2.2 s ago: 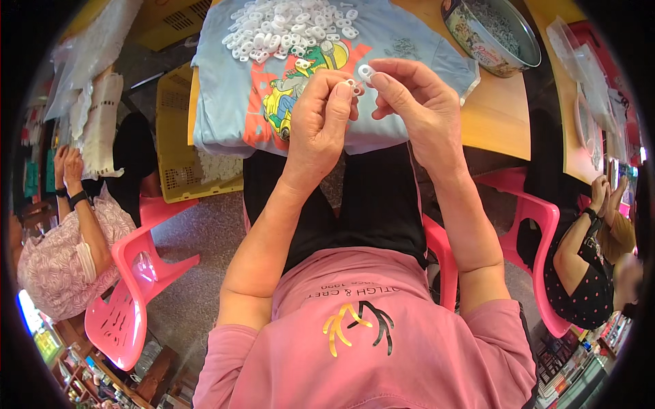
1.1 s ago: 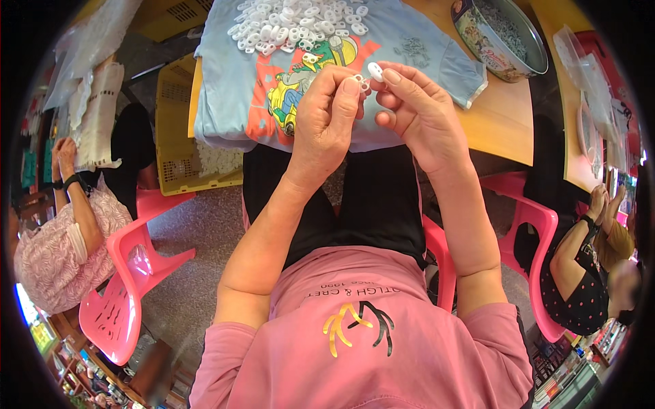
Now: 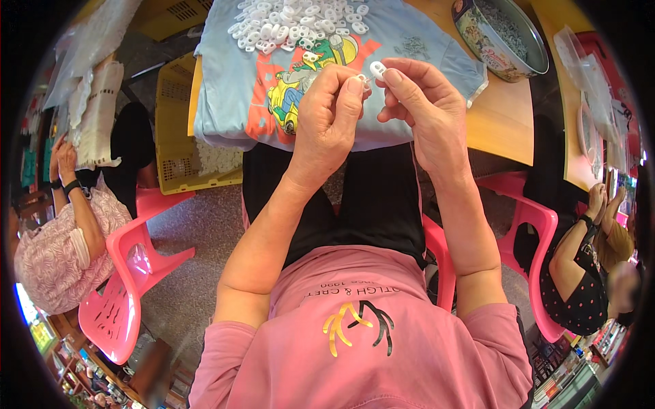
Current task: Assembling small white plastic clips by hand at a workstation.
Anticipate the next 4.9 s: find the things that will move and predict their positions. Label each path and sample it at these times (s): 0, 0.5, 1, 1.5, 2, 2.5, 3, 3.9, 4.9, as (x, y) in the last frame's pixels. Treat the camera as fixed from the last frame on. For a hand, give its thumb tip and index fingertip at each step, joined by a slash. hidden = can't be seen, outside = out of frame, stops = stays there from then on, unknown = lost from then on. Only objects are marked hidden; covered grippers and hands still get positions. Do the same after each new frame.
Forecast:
white plastic clip insert: (362, 80) (364, 81) (363, 81) (362, 81) (354, 90) (362, 96) (372, 97) (372, 90) (367, 87)
white oval plastic clip shell: (379, 70) (381, 71) (381, 71) (380, 72) (382, 78) (380, 81) (389, 78) (388, 80) (376, 81)

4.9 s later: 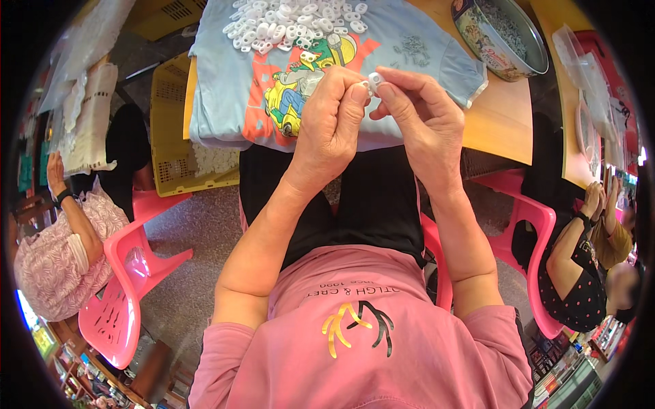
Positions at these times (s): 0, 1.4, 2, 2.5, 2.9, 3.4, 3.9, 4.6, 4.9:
white plastic clip insert: (366, 87) (372, 79) (365, 89) (359, 84) (360, 86) (357, 83) (358, 107) (353, 122) (356, 121)
white oval plastic clip shell: (376, 81) (381, 68) (374, 78) (368, 77) (366, 78) (364, 75) (359, 92) (355, 112) (356, 116)
left hand: (362, 89)/(364, 96) (359, 77)/(370, 88) (364, 100)/(362, 81) (354, 88)/(360, 99) (351, 87)/(359, 100) (355, 89)/(359, 105) (366, 120)/(340, 54) (373, 149)/(381, 74) (379, 143)/(382, 82)
right hand: (385, 91)/(379, 72) (397, 71)/(382, 61) (393, 82)/(375, 71) (382, 88)/(372, 70) (381, 88)/(370, 72) (378, 83)/(369, 69) (379, 90)/(359, 80) (375, 118)/(359, 105) (376, 121)/(361, 107)

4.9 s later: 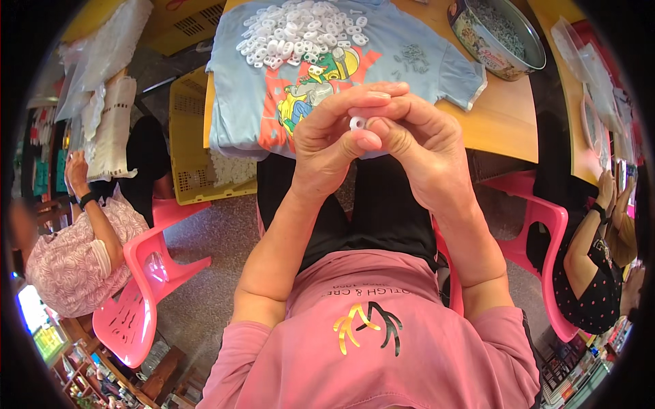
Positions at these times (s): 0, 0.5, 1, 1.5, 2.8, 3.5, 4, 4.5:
white oval plastic clip shell: (357, 123) (293, 56) hidden hidden hidden hidden hidden hidden
white plastic clip insert: (316, 71) (316, 71) (316, 71) hidden (354, 81) (377, 110) (377, 115) (375, 110)
left hand: (379, 146)/(379, 91) (404, 140)/(397, 110) outside outside (355, 86)/(353, 78) (379, 115)/(378, 108) (376, 115)/(373, 112) (372, 109)/(371, 106)
right hand: (375, 127)/(361, 115) (332, 47)/(322, 37) (329, 67)/(328, 59) (320, 71)/(323, 65) (377, 84)/(362, 76) (398, 113)/(400, 104) (411, 80)/(414, 75) (407, 83)/(412, 79)

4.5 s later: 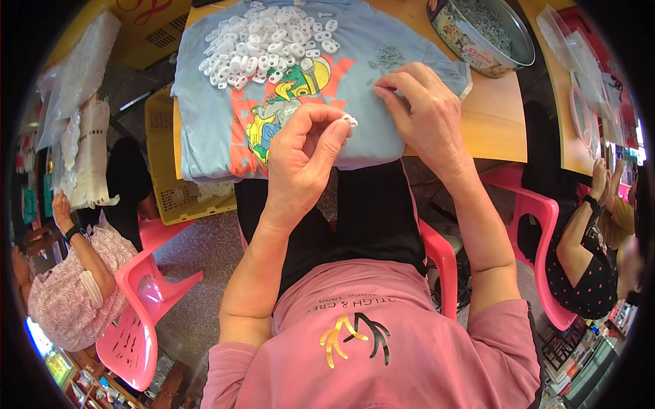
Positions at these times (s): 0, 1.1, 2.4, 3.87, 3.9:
white plastic clip insert: (350, 121) (347, 112) (340, 100) (348, 107) (347, 107)
small metal spring: hidden (354, 114) (342, 103) (350, 115) (349, 115)
left hand: (345, 125)/(344, 121) (342, 119)/(340, 119) (338, 107)/(336, 110) (339, 116)/(343, 122) (340, 116)/(342, 122)
right hand: (383, 90)/(389, 84) (361, 104)/(365, 106) (349, 99)/(354, 97) (358, 114)/(370, 112) (357, 115)/(370, 113)

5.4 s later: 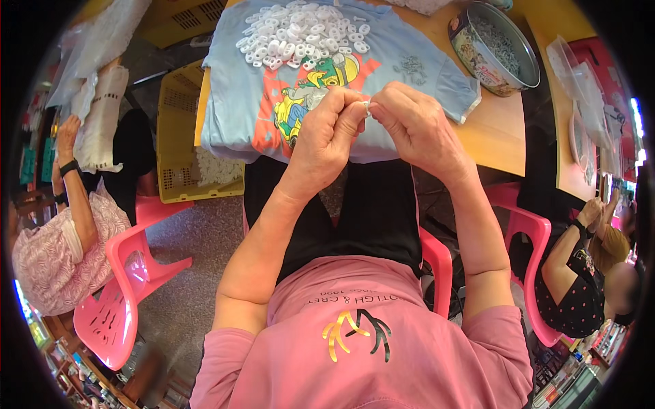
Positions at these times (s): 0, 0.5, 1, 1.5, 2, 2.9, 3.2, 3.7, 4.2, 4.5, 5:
white plastic clip insert: (366, 105) (359, 100) (360, 99) (360, 99) (360, 99) (352, 97) (353, 99) (351, 97) stops
small metal spring: (370, 105) (367, 98) (368, 96) (368, 96) (367, 97) (359, 94) (359, 95) (359, 93) (360, 95) (362, 94) hidden
white oval plastic clip shell: (361, 47) (361, 47) (360, 50) (359, 52) (362, 37) (376, 74) (370, 85) (379, 79) (366, 89) (369, 86) (362, 86)
left hand: (363, 107)/(363, 111) (357, 99)/(357, 107) (356, 96)/(357, 106) (357, 97)/(358, 107) (355, 98)/(358, 107) (348, 93)/(356, 101) (343, 95)/(354, 100) (345, 94)/(356, 94) (350, 95)/(359, 95) (351, 94)/(357, 98) (350, 92)/(354, 100)
right hand: (374, 109)/(384, 108) (380, 59)/(381, 56) (363, 59)/(364, 51) (366, 55)/(369, 44) (370, 39)/(376, 32) (385, 72)/(374, 64) (376, 85)/(371, 74) (388, 86)/(382, 81) (381, 86)/(373, 84) (380, 86)/(377, 83) (373, 93)/(371, 78)

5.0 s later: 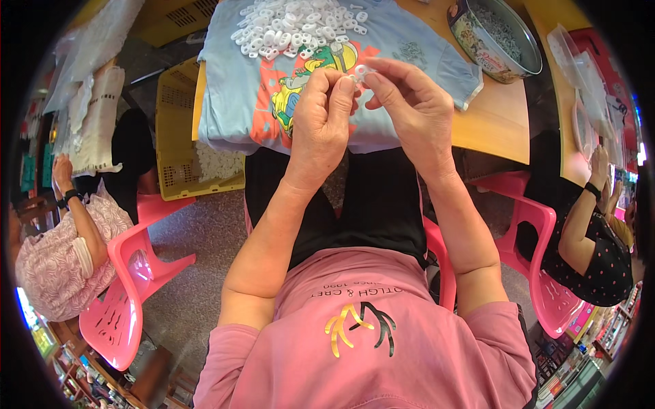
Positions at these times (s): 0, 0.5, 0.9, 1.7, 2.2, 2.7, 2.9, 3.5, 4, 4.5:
white plastic clip insert: (353, 81) (347, 82) (349, 81) (329, 102) (334, 105) hidden hidden hidden hidden hidden
white oval plastic clip shell: (361, 73) (352, 76) (354, 72) (332, 93) (334, 100) (175, 82) hidden hidden hidden hidden
white plastic clip insert: hidden hidden hidden hidden hidden hidden hidden (339, 47) (355, 41) (353, 82)
left hand: (349, 79)/(353, 88) (343, 79)/(348, 90) (334, 76)/(350, 90) (335, 101)/(363, 79) (346, 108)/(363, 79) (374, 105)/(375, 77) (384, 121)/(386, 96) (393, 139)/(400, 122) (352, 84)/(350, 77) (342, 81)/(344, 68)
right hand: (372, 80)/(370, 65) (362, 86)/(358, 68) (367, 76)/(362, 65) (351, 98)/(339, 89) (353, 107)/(343, 96) (245, 5)/outside outside (352, 40)/(353, 31) (363, 40)/(363, 49) (368, 74)/(358, 86)

